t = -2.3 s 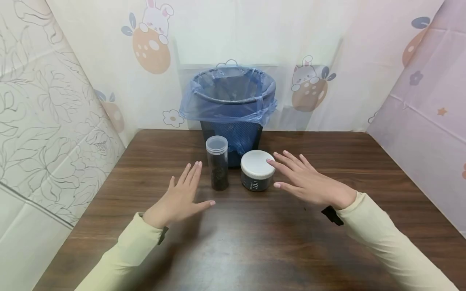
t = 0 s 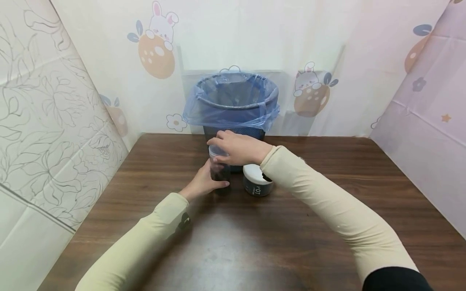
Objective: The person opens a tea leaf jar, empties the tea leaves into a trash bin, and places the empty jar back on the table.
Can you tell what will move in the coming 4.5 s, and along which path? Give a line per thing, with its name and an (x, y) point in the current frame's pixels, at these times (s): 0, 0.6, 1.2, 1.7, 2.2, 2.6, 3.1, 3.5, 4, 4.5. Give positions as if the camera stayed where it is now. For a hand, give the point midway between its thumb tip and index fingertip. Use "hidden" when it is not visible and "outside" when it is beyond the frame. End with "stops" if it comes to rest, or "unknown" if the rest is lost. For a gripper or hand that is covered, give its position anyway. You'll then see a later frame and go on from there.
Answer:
clear plastic tea jar: (220, 171) (224, 170) (234, 163) (231, 162) (235, 165) (237, 170) (236, 173) stops
translucent round screw lid: (217, 150) (227, 151) (247, 148) (254, 151) (260, 157) (264, 164) stops
left hand: (232, 172) (234, 176) (237, 173) (234, 167) (238, 169) (241, 172) (241, 174) stops
right hand: (218, 152) (227, 155) (248, 153) (258, 154) (266, 161) (271, 167) (271, 170) (270, 172) (270, 171) (267, 163)

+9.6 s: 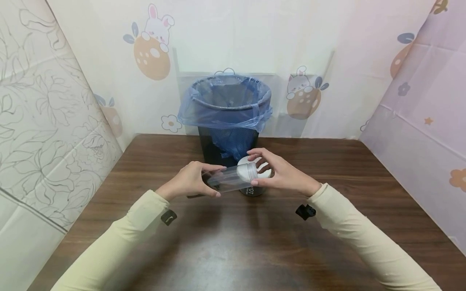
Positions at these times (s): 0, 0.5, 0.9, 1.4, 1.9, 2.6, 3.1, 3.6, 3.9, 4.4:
translucent round screw lid: (253, 173) (255, 173) (255, 173) (258, 173) (263, 174) (276, 173) (287, 173) (303, 170) (309, 170) (310, 174)
right hand: (256, 170) (258, 175) (259, 176) (262, 176) (268, 176) (280, 175) (291, 175) (305, 170) (311, 173) (314, 176)

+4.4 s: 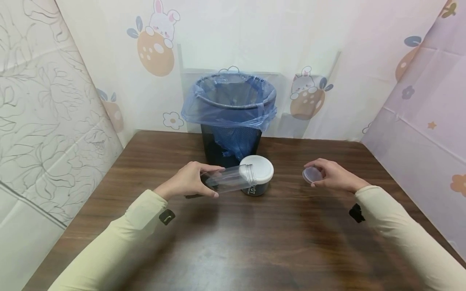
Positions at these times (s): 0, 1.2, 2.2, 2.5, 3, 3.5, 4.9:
clear plastic tea jar: (222, 180) (218, 181) (216, 178) (214, 175) (212, 165) (213, 153) (198, 87)
left hand: (228, 183) (224, 183) (222, 181) (220, 178) (217, 167) (217, 154) (200, 89)
right hand: (317, 177) (316, 183) (316, 177) (313, 167) (305, 148) (301, 125) (288, 76)

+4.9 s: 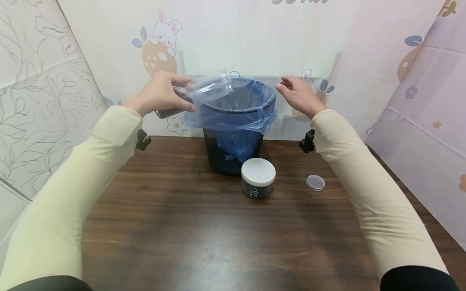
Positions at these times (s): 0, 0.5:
clear plastic tea jar: (199, 92) (205, 85)
left hand: (201, 94) (209, 83)

